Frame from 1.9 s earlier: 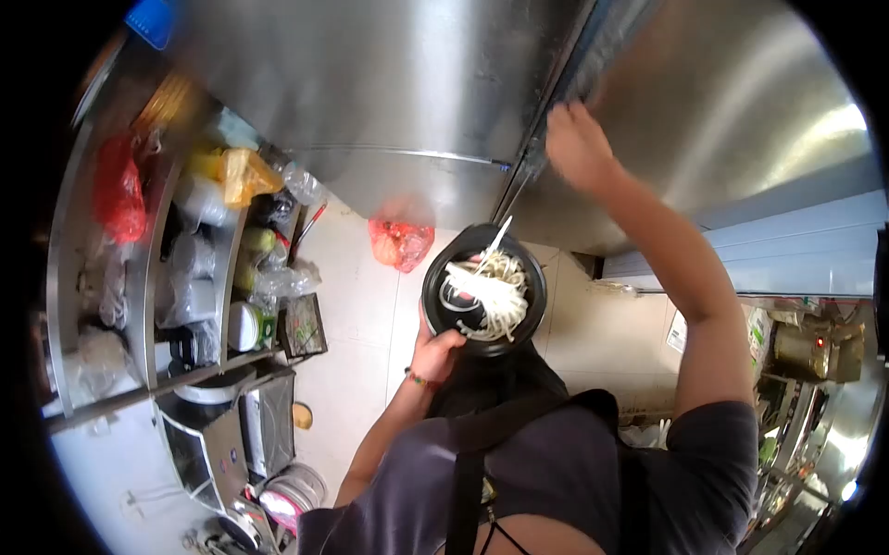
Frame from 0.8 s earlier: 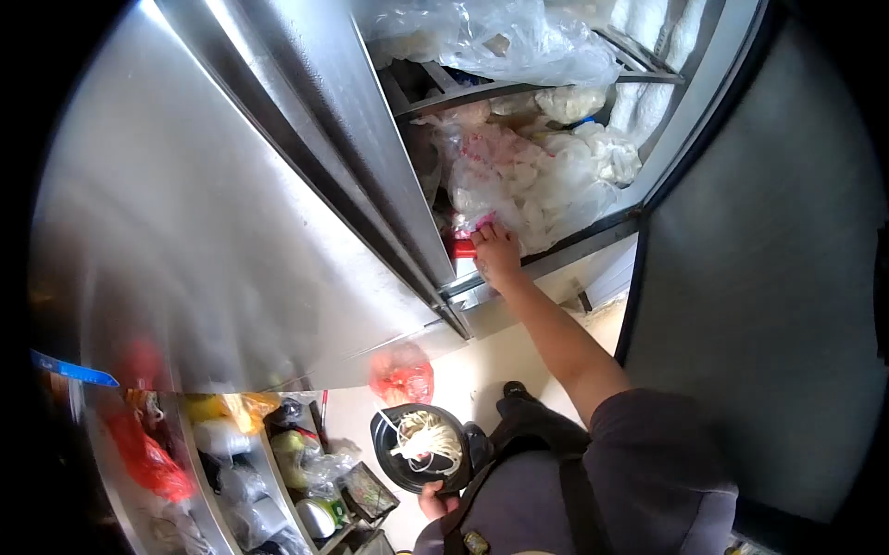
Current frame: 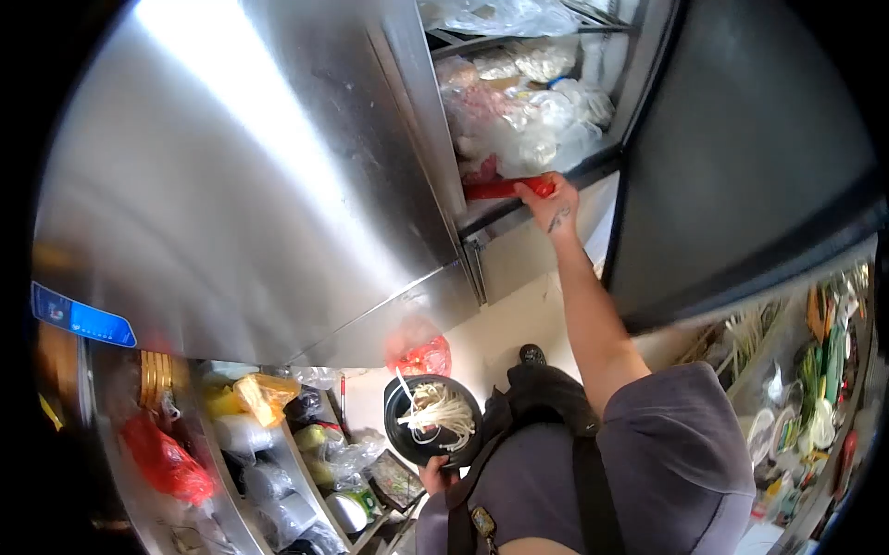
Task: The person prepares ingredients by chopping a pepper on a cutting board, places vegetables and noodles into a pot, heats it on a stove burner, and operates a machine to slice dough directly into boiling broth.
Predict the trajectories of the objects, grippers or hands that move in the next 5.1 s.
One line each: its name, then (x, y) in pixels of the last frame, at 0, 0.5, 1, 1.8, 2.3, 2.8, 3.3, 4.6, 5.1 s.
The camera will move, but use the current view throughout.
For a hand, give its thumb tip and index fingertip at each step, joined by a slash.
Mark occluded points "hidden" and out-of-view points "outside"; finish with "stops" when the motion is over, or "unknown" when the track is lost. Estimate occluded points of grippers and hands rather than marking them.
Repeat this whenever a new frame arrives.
black clay pot: (432, 420) (484, 438) (714, 301) (846, 205) (837, 150) (820, 107) (802, 88) (783, 75) (783, 75)
long red sausage: (507, 189) (554, 382) (738, 257) (832, 194) (820, 138) (805, 101) (795, 91) hidden (825, 99)
left hand: (443, 462)/(435, 451) (461, 462)/(461, 442) (689, 299)/(694, 283) (821, 200)/(826, 207) (823, 154)/(824, 153) (813, 108)/(809, 107) (796, 87)/(790, 86) unknown
right hand: (519, 187)/(534, 187) (546, 383)/(555, 372) (726, 253)/(722, 258) (847, 212)/(840, 210) (841, 166)/(836, 166) (822, 128)/(820, 128) (805, 99)/(802, 100) unknown

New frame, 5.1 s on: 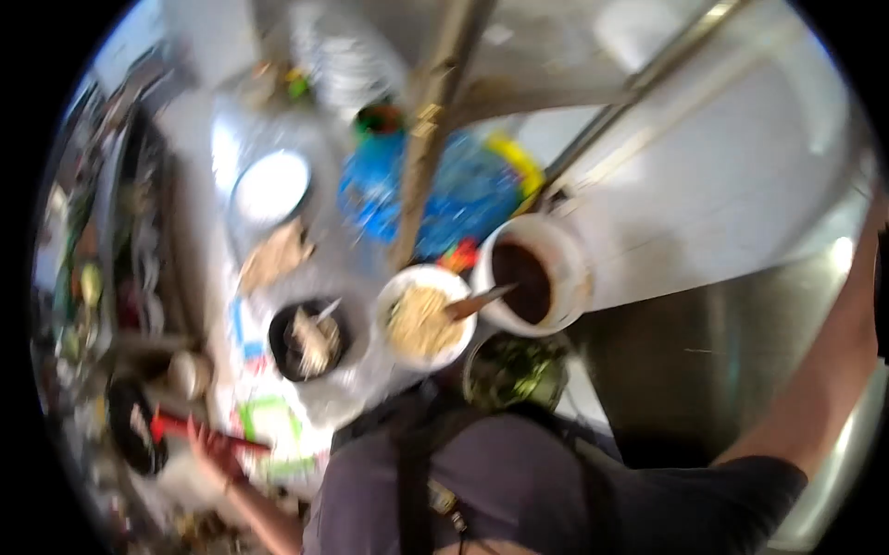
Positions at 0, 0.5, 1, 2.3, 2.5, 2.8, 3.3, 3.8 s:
long red sausage: (208, 434) (244, 337) (289, 257) (299, 260) stops
handful of bean sprouts: hidden hidden hidden (444, 175) (442, 164) (400, 186) (321, 336) (323, 345)

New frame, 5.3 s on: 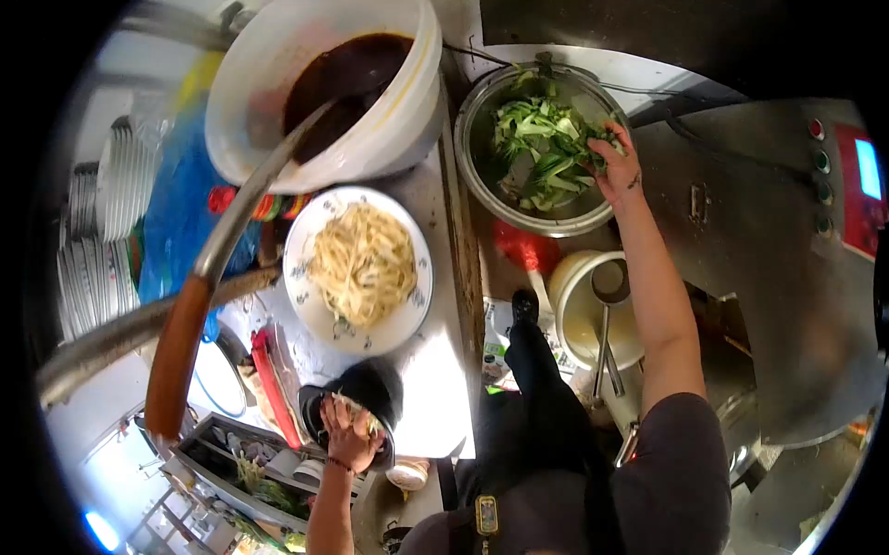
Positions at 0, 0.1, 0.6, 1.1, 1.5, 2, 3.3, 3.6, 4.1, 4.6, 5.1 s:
handful of green leafy vegetables: (590, 146) (598, 152) (311, 481) (338, 449) (348, 407) stops
long steel ladle: (608, 294) (608, 294) (608, 294) (608, 294) (608, 294) (606, 292) (661, 413) (662, 387) (697, 477) (696, 548) (706, 541)
large round steel lid: (720, 452) (720, 452) (720, 452) (720, 452) (720, 452) (720, 452) (720, 452) (720, 452) (720, 452) (718, 448) (711, 429)
left hand: (379, 433)/(365, 409) (380, 432)/(365, 406) (329, 476)/(313, 466) (345, 465)/(316, 450) (387, 424)/(367, 395) (383, 415)/(372, 390) (469, 510)/(468, 494) (589, 531)/(592, 527) (641, 536)/(647, 529) (731, 474)/(731, 463) (727, 462)/(729, 454)
right hand: (589, 144)/(598, 128) (605, 153)/(614, 132) (333, 482)/(310, 480) (372, 498)/(357, 493) (495, 481)/(497, 476) (586, 378)/(589, 380) (557, 543)/(562, 537) (561, 552)/(579, 536) outside outside outside

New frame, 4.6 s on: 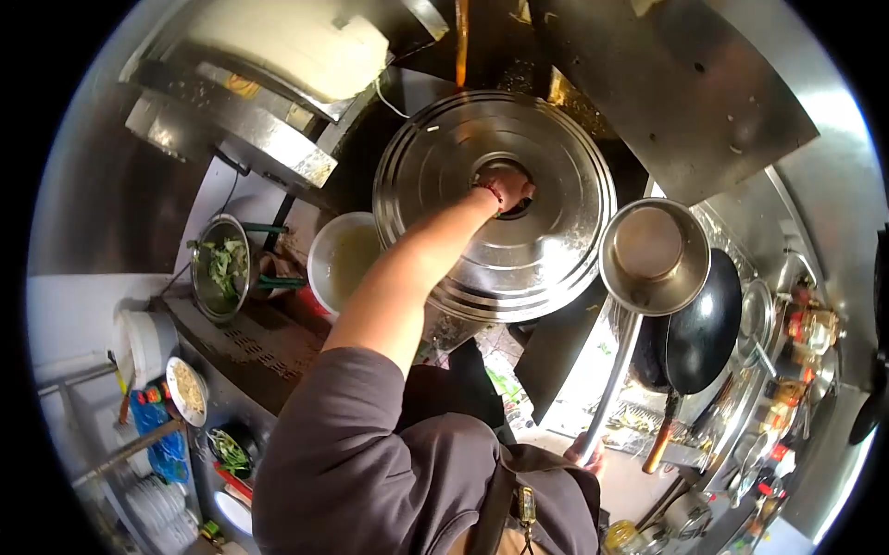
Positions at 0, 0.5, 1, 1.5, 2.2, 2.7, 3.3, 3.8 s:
long steel ladle: (645, 280) (616, 259) (551, 317) (526, 321) (545, 326) (496, 271) (370, 251) (369, 248)
large round steel lid: (495, 204) (437, 216) (434, 222) (434, 222) (418, 240) (331, 296) (276, 308) (297, 271)
left hand: (532, 189)/(522, 187) (466, 201)/(457, 197) (374, 337)/(372, 331) (439, 371)/(437, 365) (456, 228)/(447, 236) (349, 306)/(339, 309) (290, 281)/(291, 295) (303, 262)/(309, 267)
right hand: (575, 451)/(583, 444) (560, 415)/(560, 413) (500, 446)/(507, 436) (492, 462)/(498, 451) (512, 450)/(516, 439) (494, 403)/(494, 397) (433, 359)/(432, 358) (458, 346)/(463, 345)

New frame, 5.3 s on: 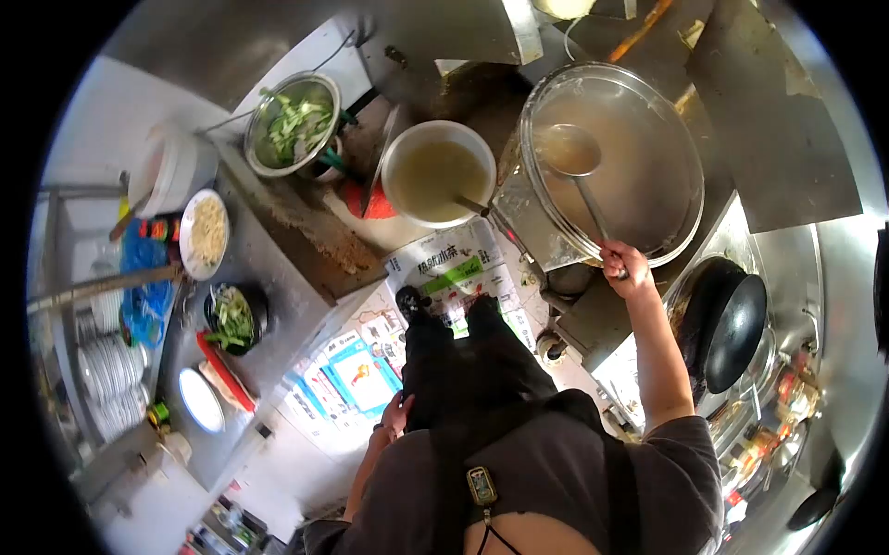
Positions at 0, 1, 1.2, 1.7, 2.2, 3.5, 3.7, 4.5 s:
long steel ladle: (576, 166) (252, 361) (219, 387) (196, 391) (196, 383) (386, 273) (555, 265) (339, 282)
left hand: (408, 398)/(402, 391) (361, 463)/(360, 457) (371, 479)/(370, 474) (389, 466)/(392, 460) (356, 463)/(355, 457) (347, 464)/(347, 458) (345, 454)/(344, 447) (350, 467)/(350, 461)
right hand: (606, 241)/(607, 247) (383, 443)/(372, 430) (316, 435)/(313, 427) (271, 430)/(271, 420) (274, 423)/(277, 422) (514, 424)/(503, 398) (574, 365)/(573, 372) (463, 418)/(466, 415)

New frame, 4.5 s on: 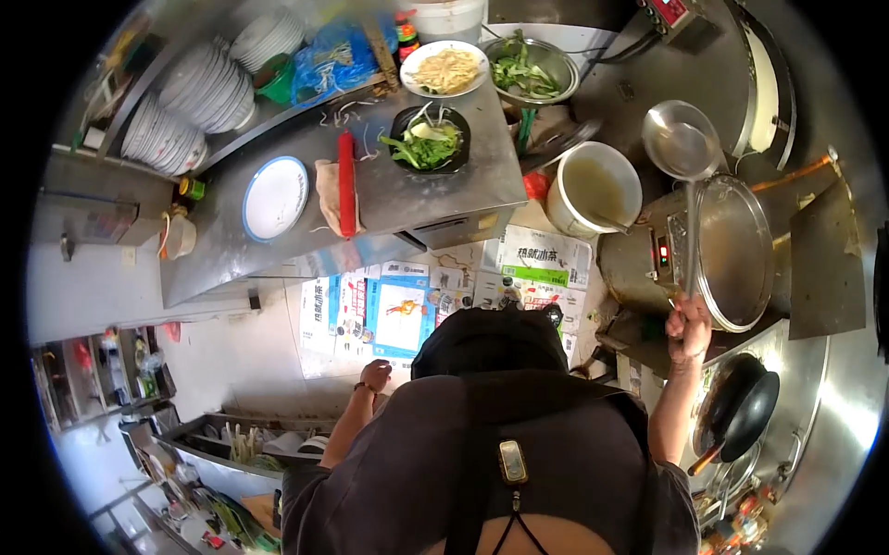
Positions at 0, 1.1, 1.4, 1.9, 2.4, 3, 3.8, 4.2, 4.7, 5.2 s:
long red sausage: (346, 185) (345, 168) (344, 176) (291, 344) (325, 495) (269, 503) stops
long steel ladle: (686, 164) (585, 180) (578, 189) hidden hidden hidden hidden hidden hidden hidden
dark-bladed cleaver: hidden hidden hidden hidden (263, 541) (251, 543) (232, 554) (231, 551) (235, 550) (250, 550)
left hand: (390, 367)/(389, 362) (347, 194)/(337, 187) (348, 182)/(333, 179) (291, 349)/(280, 355) (319, 497)/(324, 501) (256, 507)/(265, 510) stops
right hand: (685, 297)/(684, 297) (598, 211)/(603, 215) (594, 211)/(592, 212) (483, 237)/(487, 240) (241, 408)/(240, 405) (270, 501)/(265, 499) (233, 513)/(233, 515) (236, 512)/(238, 513) (240, 513)/(240, 513) (246, 514)/(250, 517)

